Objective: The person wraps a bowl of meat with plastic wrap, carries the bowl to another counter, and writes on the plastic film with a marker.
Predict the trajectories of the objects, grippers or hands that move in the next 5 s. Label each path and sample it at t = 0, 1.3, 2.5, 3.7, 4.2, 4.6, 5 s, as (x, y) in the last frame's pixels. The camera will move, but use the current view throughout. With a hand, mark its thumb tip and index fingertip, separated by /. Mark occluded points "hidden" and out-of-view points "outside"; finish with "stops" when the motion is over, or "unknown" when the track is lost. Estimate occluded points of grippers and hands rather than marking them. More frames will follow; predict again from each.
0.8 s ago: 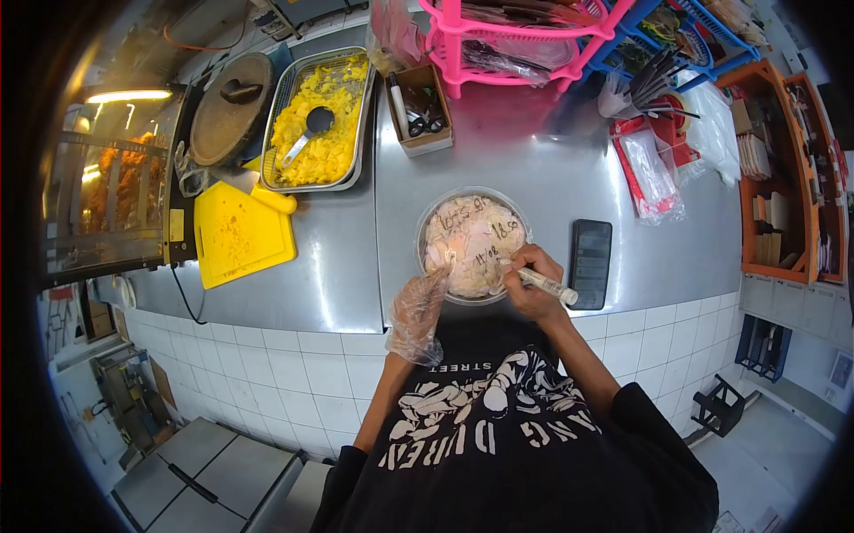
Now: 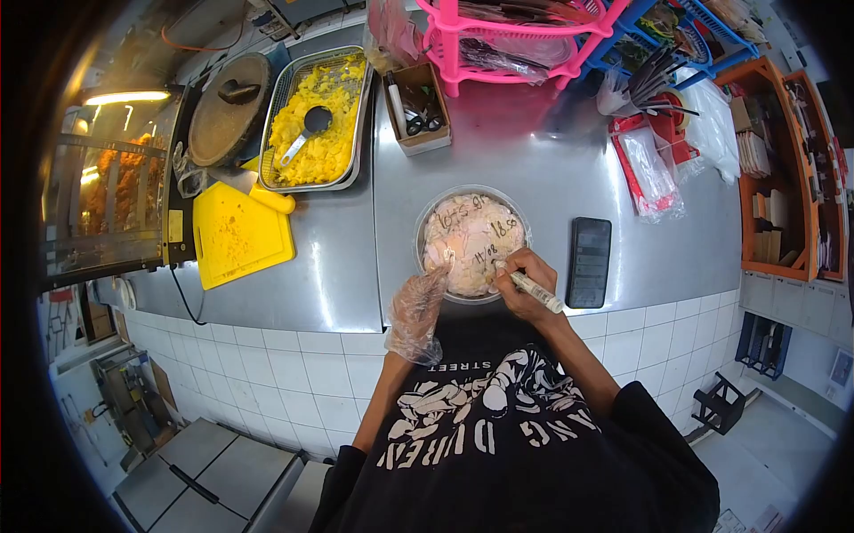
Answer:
white marker: (532, 288) (556, 288) (500, 335) (423, 103) stops
left hand: (442, 286)/(446, 268) (441, 318)/(390, 269) (477, 372)/(454, 313) (425, 316)/(394, 289) (422, 248)/(443, 239) (419, 266)/(423, 247) (354, 316)/(356, 299)
right hand: (501, 269)/(511, 269) (510, 285)/(520, 279) (469, 380)/(468, 367) (414, 111)/(442, 129) (515, 273)/(520, 244) (395, 202)/(399, 189) (352, 199)/(366, 188)

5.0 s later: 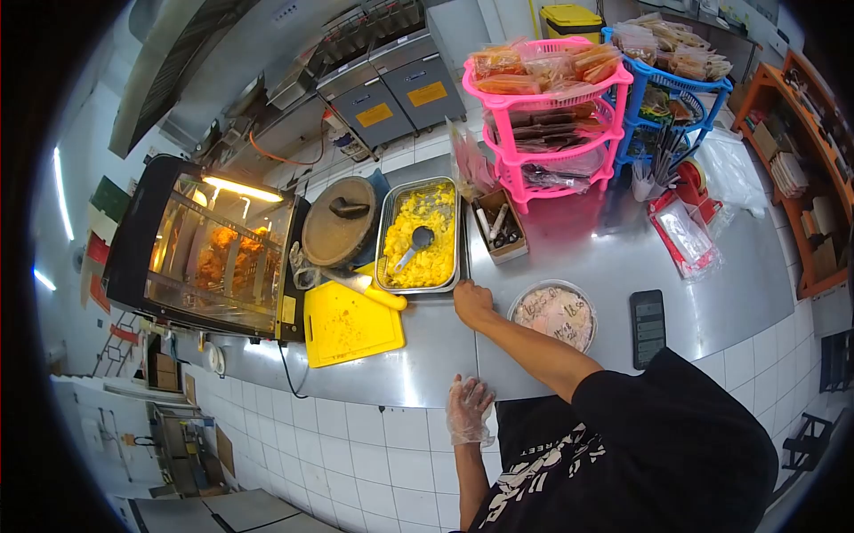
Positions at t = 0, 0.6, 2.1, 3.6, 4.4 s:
metal bowl of meat covered in plastic wrap: (552, 317) (552, 317) (552, 317) (552, 332) (421, 433)
white marker: (499, 221) (499, 221) (516, 313) (506, 221) hidden
left hand: (458, 385)/(458, 377) (464, 331)/(470, 323) (468, 353)/(475, 346) (525, 373)/(524, 361) (435, 480)/(414, 458)
right hand: (454, 299)/(464, 291) (467, 331)/(473, 326) (495, 332)/(493, 327) (583, 359)/(590, 328) (634, 334)/(668, 323)

